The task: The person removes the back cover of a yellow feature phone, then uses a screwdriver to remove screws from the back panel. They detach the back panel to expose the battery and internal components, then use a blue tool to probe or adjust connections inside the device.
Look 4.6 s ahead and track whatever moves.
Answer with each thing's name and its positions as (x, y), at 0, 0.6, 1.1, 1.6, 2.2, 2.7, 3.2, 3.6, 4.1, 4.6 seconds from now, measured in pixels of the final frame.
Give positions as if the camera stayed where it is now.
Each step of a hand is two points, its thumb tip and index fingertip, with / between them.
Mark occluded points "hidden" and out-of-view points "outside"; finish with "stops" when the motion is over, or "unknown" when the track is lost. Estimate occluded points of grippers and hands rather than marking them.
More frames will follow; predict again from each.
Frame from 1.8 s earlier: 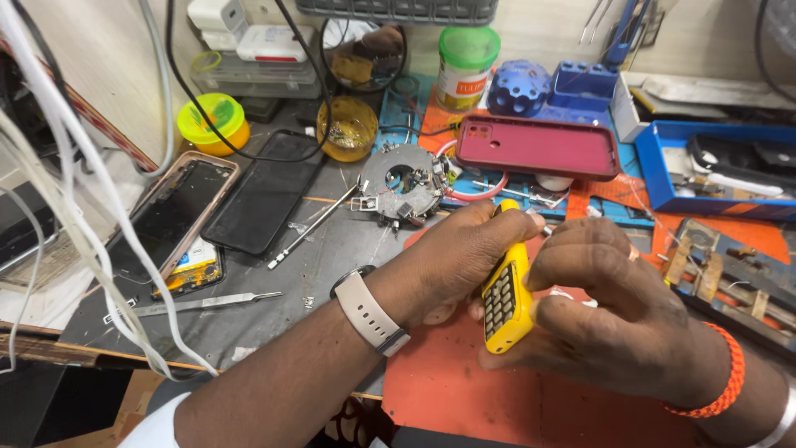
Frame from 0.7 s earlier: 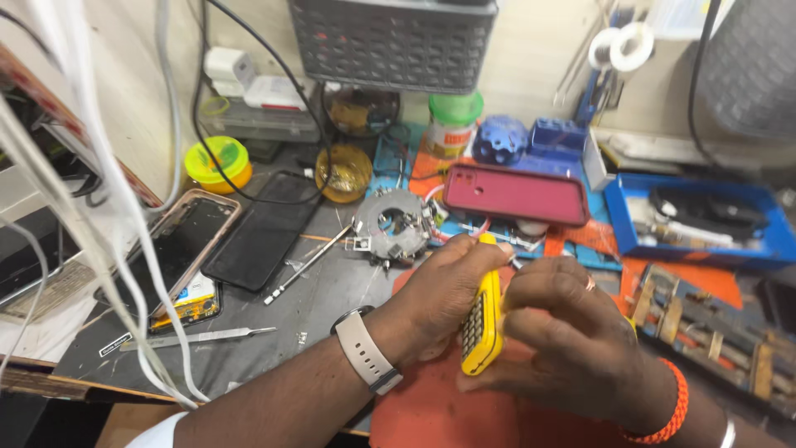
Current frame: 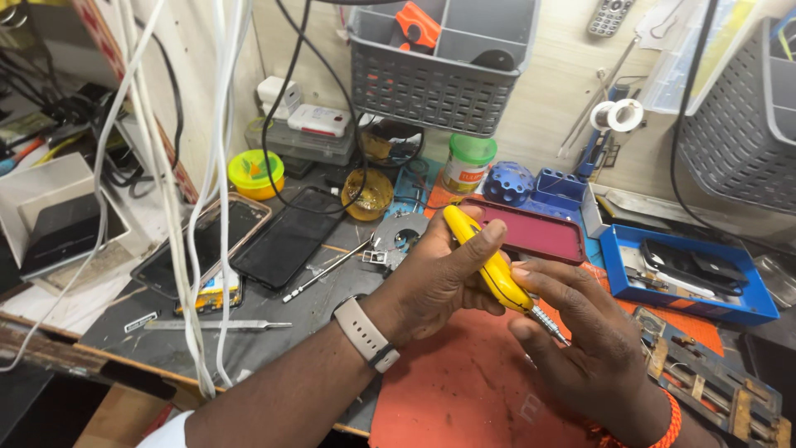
yellow feature phone: (485, 261) (493, 262) (498, 283) (476, 312) (475, 313) (465, 283) (451, 245) (455, 255) (459, 269) (455, 270)
yellow phone back cover: (491, 264) (498, 263) (502, 285) (479, 319) (477, 323) (491, 348) (489, 370) stops
silver precision screwdriver: (549, 326) hidden hidden (550, 322) (546, 321) (544, 309) (543, 298) (525, 296) (591, 260) (554, 279)
thin pink film strip: hidden hidden hidden hidden hidden hidden hidden hidden (578, 232) (541, 230)
left hand: (488, 224)/(484, 212) (429, 190)/(489, 207) (448, 193)/(536, 272) (502, 295)/(495, 316) (507, 289)/(503, 326) (482, 239)/(492, 281) (441, 199)/(481, 231) (448, 209)/(488, 243) (456, 208)/(501, 255) (452, 211)/(494, 258)
right hand: (514, 320)/(525, 272) (517, 314)/(540, 245) (539, 316)/(548, 257) (510, 326)/(527, 251) (499, 323)/(529, 254) (534, 358)/(545, 337) (538, 317)/(539, 292) (523, 317)/(523, 287) (596, 252)/(603, 240) (565, 275)/(578, 266)

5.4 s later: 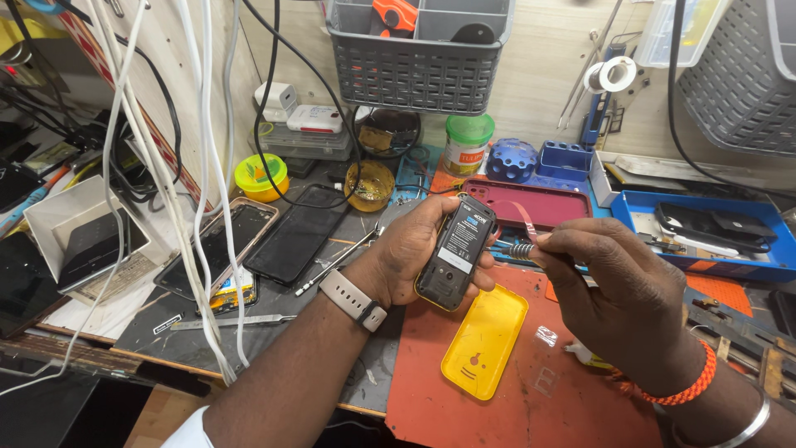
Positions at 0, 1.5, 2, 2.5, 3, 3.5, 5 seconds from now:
yellow feature phone: (456, 251) (452, 252) (456, 239) (463, 236) (465, 237) (461, 239) (456, 245)
silver precision screwdriver: (532, 253) (518, 258) (560, 238) (561, 236) (584, 223) (557, 221) (548, 262)
left hand: (452, 196)/(492, 234) (454, 203)/(486, 235) (450, 186)/(493, 218) (457, 183)/(504, 208) (462, 184)/(501, 212) (459, 191)/(492, 211) (462, 201)/(488, 231)
right hand: (537, 253)/(548, 238) (517, 279)/(513, 252) (569, 237)/(581, 234) (561, 243)/(571, 236) (579, 219)/(598, 217) (560, 229)/(573, 224) (654, 192)/(665, 193)

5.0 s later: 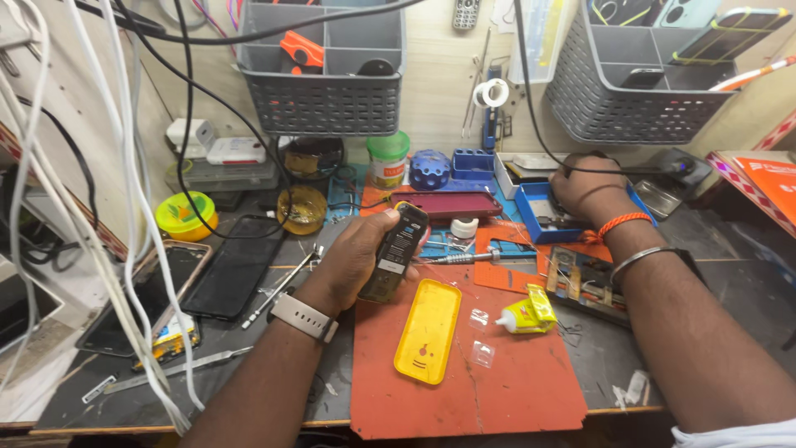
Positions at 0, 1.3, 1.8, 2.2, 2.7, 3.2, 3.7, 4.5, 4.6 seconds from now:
left hand: (392, 211)/(421, 235) (393, 211)/(415, 243) (391, 213)/(412, 243) (393, 216)/(410, 245) (393, 216)/(413, 246) (393, 217)/(410, 249) stops
right hand: (556, 173)/(565, 172) (603, 179)/(599, 153) (606, 180)/(601, 155) (587, 161)/(599, 151) (594, 154)/(599, 147) (598, 150)/(604, 142) (581, 151)/(595, 141) (602, 156)/(586, 144) (600, 155)/(589, 143)

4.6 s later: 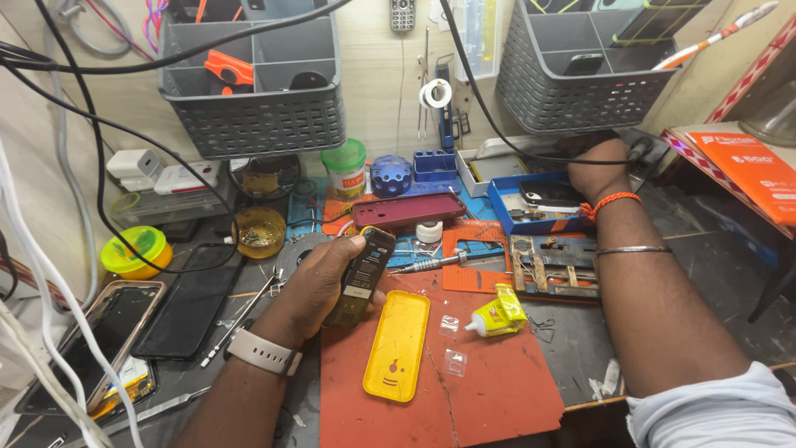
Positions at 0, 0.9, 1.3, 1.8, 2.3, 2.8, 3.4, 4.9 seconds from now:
right hand: (573, 150)/(561, 139) (550, 151)/(560, 141) (555, 143)/(560, 135) (536, 153)/(549, 139) (534, 158)/(528, 147) (529, 158)/(525, 129) (516, 158)/(507, 122) (505, 155)/(514, 142)

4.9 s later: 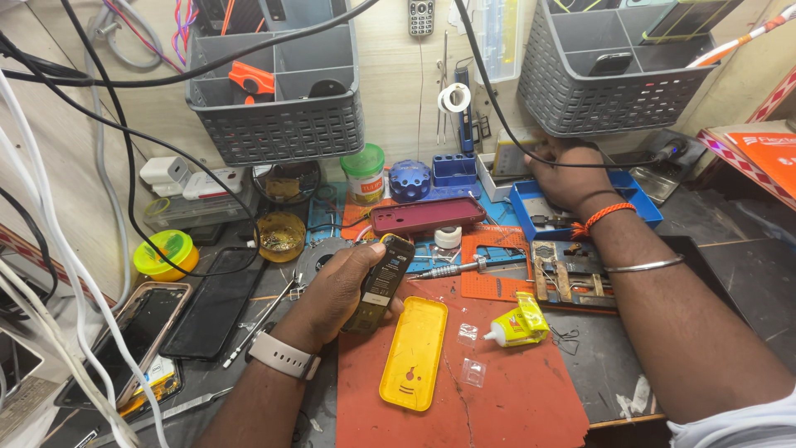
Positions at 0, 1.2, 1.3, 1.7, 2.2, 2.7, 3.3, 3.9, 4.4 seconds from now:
blue cardboard tray of phones: (578, 210) (573, 217) (574, 222) (634, 218) (709, 260) (746, 274) (784, 277) outside outside
flat yellow-edged battery: (511, 158) (534, 161) stops
left hand: (376, 245)/(396, 272) (372, 245)/(394, 270) (374, 243)/(393, 272) (381, 243)/(400, 272) (383, 243)/(403, 275) (389, 246)/(405, 270) (394, 245)/(413, 272) (387, 243)/(404, 270) (385, 234)/(414, 270)
right hand: (526, 159)/(536, 146) (518, 197)/(552, 179) (510, 199)/(552, 185) (552, 216)/(561, 203) (681, 262)/(702, 254) (750, 324)/(785, 319) (762, 301)/outside (614, 237)/(629, 227) (611, 233)/(620, 230)

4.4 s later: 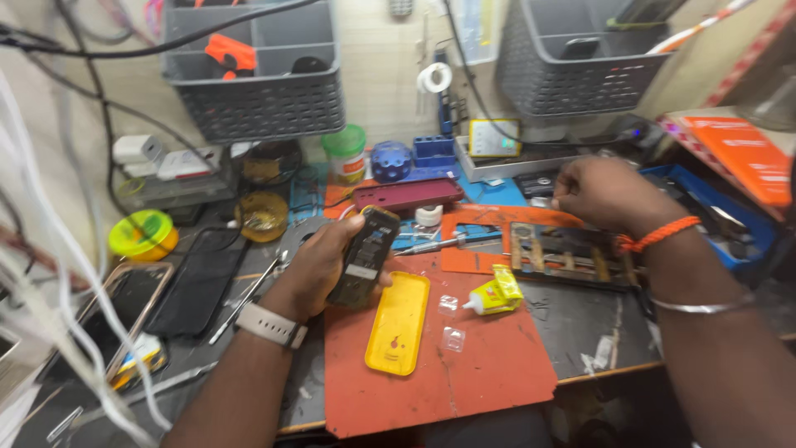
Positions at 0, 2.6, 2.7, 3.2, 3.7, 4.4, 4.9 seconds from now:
yellow feature phone: (364, 258) hidden hidden (275, 263) (288, 244) (283, 243) (290, 248)
left hand: (357, 217)/(386, 251) outside outside/(37, 430) (279, 237)/(299, 242) (282, 197)/(304, 219) (287, 203)/(306, 211) (289, 205)/(311, 212)
right hand: (558, 207)/(565, 204) outside outside outside (405, 255)/(412, 235) (401, 211)/(402, 171) (418, 201)/(416, 193)

